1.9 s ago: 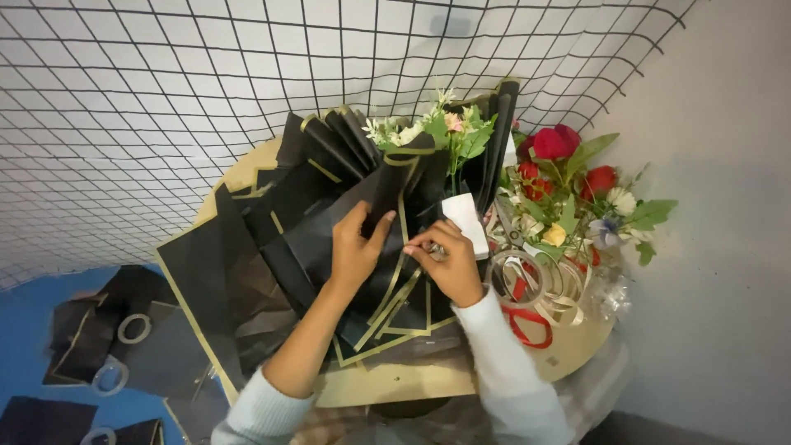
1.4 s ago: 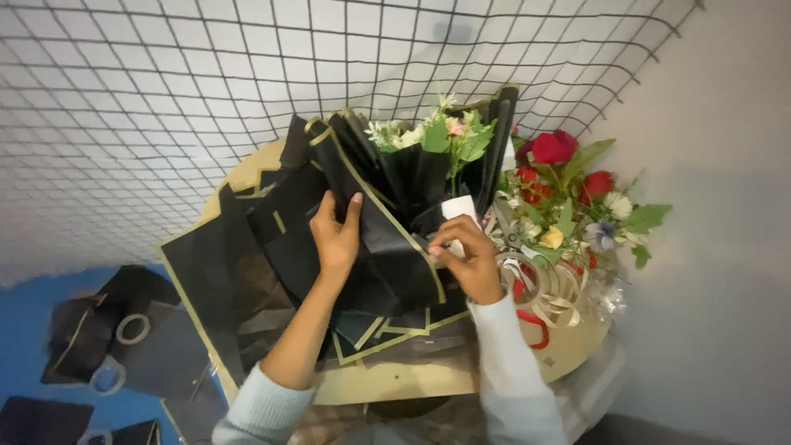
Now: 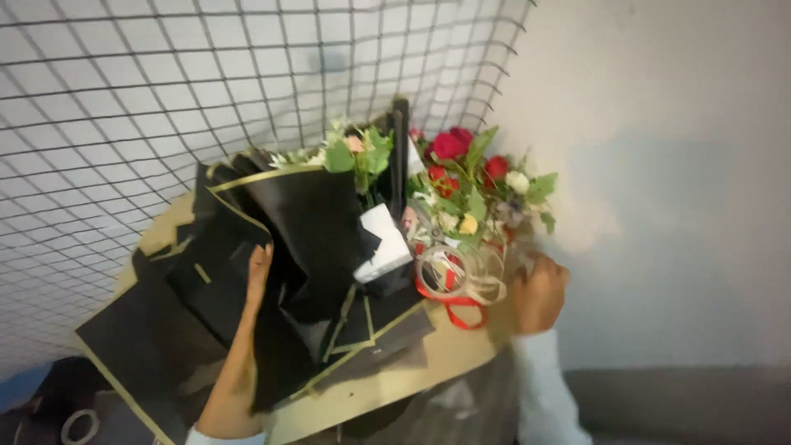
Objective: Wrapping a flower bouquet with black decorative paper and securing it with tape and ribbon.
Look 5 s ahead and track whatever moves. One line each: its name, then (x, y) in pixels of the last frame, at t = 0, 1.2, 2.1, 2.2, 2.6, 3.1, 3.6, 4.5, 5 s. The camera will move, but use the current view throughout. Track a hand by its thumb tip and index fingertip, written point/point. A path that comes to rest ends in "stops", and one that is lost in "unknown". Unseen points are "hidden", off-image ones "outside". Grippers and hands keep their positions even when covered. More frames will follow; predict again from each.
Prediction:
black gold-edged wrapping sheet: (303, 253) (341, 233) (336, 275) (327, 286) (331, 259) (340, 270) (340, 268) (333, 254) (323, 266)
left hand: (247, 243)/(253, 232) (276, 249)/(274, 246) (279, 260)/(294, 260) (294, 261)/(309, 258) (314, 279)/(310, 256) (333, 271)/(322, 281) (348, 269)/(340, 260) (308, 269)/(282, 232) (328, 275)/(320, 247)
right hand: (521, 272)/(528, 258) (446, 196)/(416, 195) (367, 265)/(367, 259) (350, 281)/(353, 278) (361, 244)/(366, 250) (350, 253)/(353, 251) (344, 257)/(346, 257) (354, 260)/(373, 231) (332, 281)/(327, 252)

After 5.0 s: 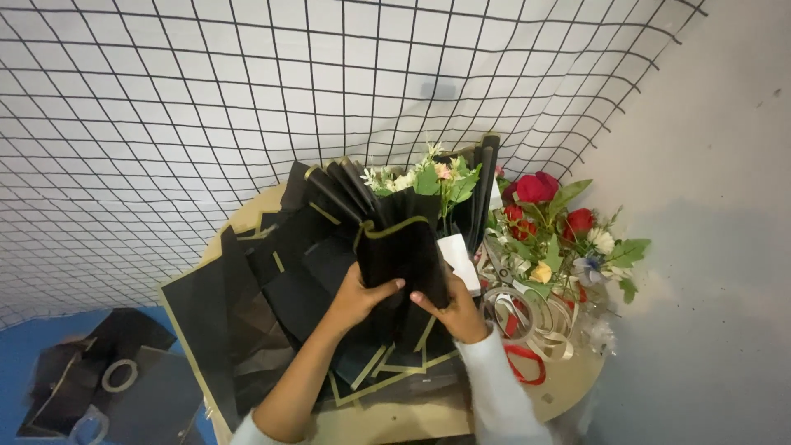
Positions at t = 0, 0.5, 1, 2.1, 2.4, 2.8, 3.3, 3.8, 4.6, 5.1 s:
black gold-edged wrapping sheet: (400, 274) (406, 268) (406, 256) (416, 291) (424, 277) (421, 289) (420, 280) (415, 274) stops
left hand: (404, 284)/(401, 255) (373, 267)/(371, 247) (369, 261)/(363, 233) (412, 285)/(414, 268) (401, 277)/(394, 247) (398, 273)/(403, 265) (432, 291)/(432, 290) (395, 279)/(393, 307) (404, 272)/(399, 248) (394, 272)/(389, 257)
right hand: (407, 291)/(408, 261) (448, 265)/(443, 277) (433, 265)/(438, 255) (425, 276)/(445, 251) (460, 270)/(477, 280) (432, 275)/(449, 294) (443, 271)/(450, 249) (437, 276)/(433, 271) (426, 270)/(437, 287) (430, 272)/(432, 261)

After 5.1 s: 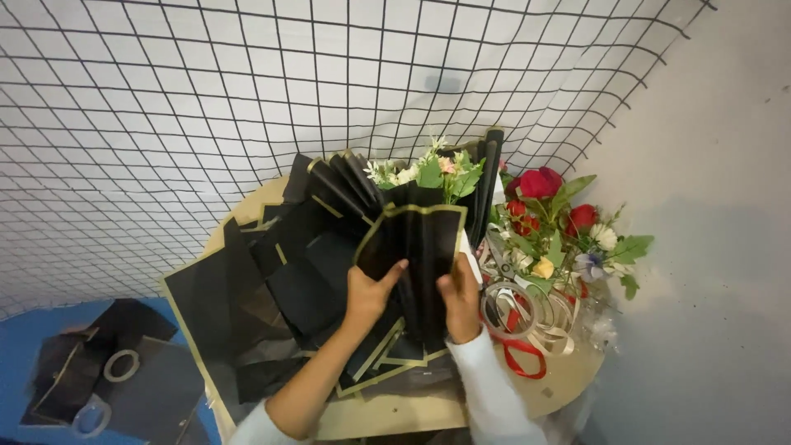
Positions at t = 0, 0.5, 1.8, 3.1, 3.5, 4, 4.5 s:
black gold-edged wrapping sheet: (418, 266) (395, 312) (376, 271) (404, 244) (413, 248) (425, 247) (423, 251)
left hand: (397, 267)/(392, 251) (359, 242)/(361, 236) (374, 261)/(338, 215) (379, 242)/(359, 220) (366, 229)/(363, 221) (364, 234)/(364, 228) (365, 239)/(363, 227)
right hand: (434, 267)/(436, 256) (460, 276)/(431, 264) (380, 261)/(395, 225) (432, 231)/(436, 233) (459, 228)/(457, 217) (487, 227)/(486, 236) (464, 254)/(491, 282)

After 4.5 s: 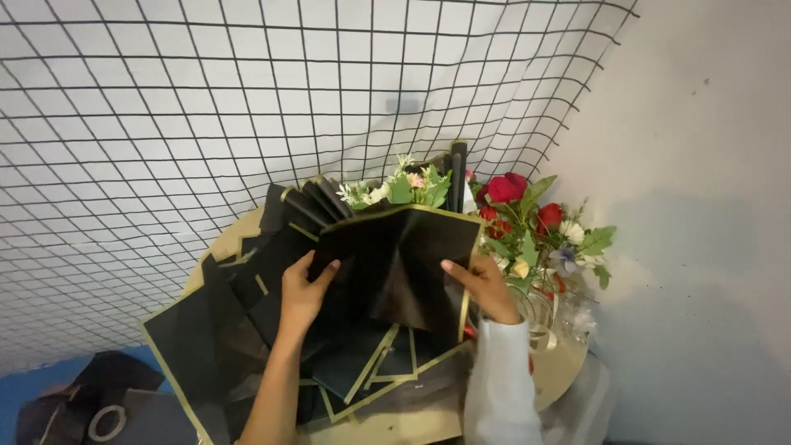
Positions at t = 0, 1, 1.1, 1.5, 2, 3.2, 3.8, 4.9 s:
black gold-edged wrapping sheet: (398, 266) (394, 285) (394, 283) (389, 275) (381, 266) (379, 272) (388, 269) (388, 260)
left hand: (340, 261)/(337, 249) (393, 280)/(387, 260) (392, 278)/(386, 261) (363, 262)/(371, 271) (382, 275)/(367, 256) (360, 253)/(363, 271) (351, 267)/(356, 273) (359, 273)/(356, 269)
right hand: (437, 264)/(467, 288) (408, 253)/(419, 264) (405, 253)/(416, 263) (391, 264)/(394, 254) (398, 259)/(411, 265) (392, 272)/(396, 288) (393, 268)/(404, 290) (395, 270)/(403, 250)

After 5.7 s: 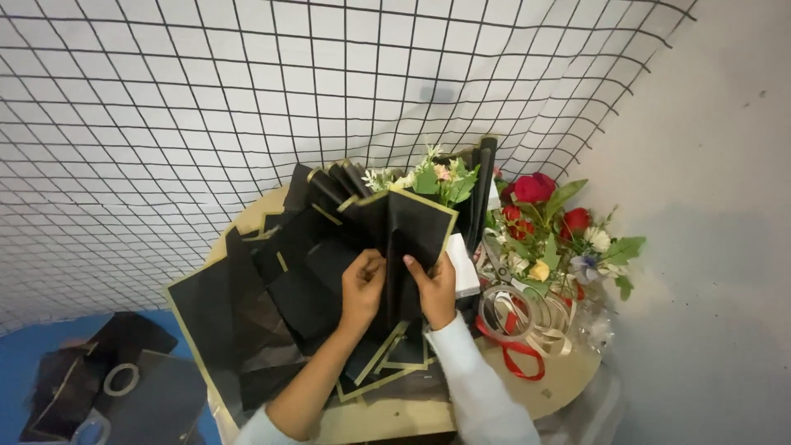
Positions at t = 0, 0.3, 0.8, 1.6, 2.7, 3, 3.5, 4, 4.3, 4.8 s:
black gold-edged wrapping sheet: (405, 247) (409, 249) (397, 249) (401, 246) (437, 236) (442, 231) (435, 224) (432, 225) stops
left hand: (383, 265)/(388, 263) (398, 269)/(391, 261) (388, 261)/(380, 276) (396, 268)/(390, 273) (444, 255)/(445, 254) (455, 269)/(451, 274) (450, 277)/(448, 259) (448, 277)/(449, 262) (447, 276)/(450, 262) (412, 203)/(418, 186)
right hand: (405, 257)/(416, 234) (408, 256)/(418, 237) (407, 257)/(422, 274) (405, 261)/(425, 251) (443, 246)/(459, 252) (446, 245)/(462, 252) (439, 240)/(455, 238) (442, 237)/(452, 249) (444, 236)/(451, 237) (443, 238)/(451, 240)

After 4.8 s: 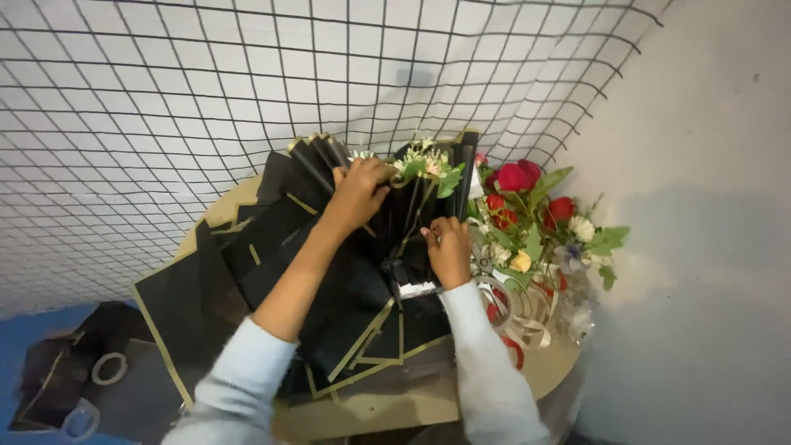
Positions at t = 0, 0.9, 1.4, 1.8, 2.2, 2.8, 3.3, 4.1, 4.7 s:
clear tape roll: (491, 302) (491, 302) (491, 302) (491, 302) (484, 304) (481, 292) (474, 264) (471, 264) (467, 261)
metal scissors: (481, 262) (481, 262) (481, 262) (481, 262) (481, 262) (499, 225) (499, 210) (520, 225) (488, 274)
left hand: (389, 194)/(395, 176) (416, 252)/(419, 243) (411, 251)/(420, 249) (417, 249)/(427, 240) (434, 239)/(431, 235) (454, 237)/(461, 241) (455, 277)/(453, 269) (458, 270)/(454, 270) (452, 253)/(448, 266)
right hand: (424, 230)/(432, 231) (422, 229)/(433, 229) (497, 235)/(497, 229) (496, 293)/(512, 285) (484, 300)/(510, 284) (466, 250)/(500, 227) (483, 253)/(523, 211) (487, 251)/(517, 222) (444, 288)/(485, 245)

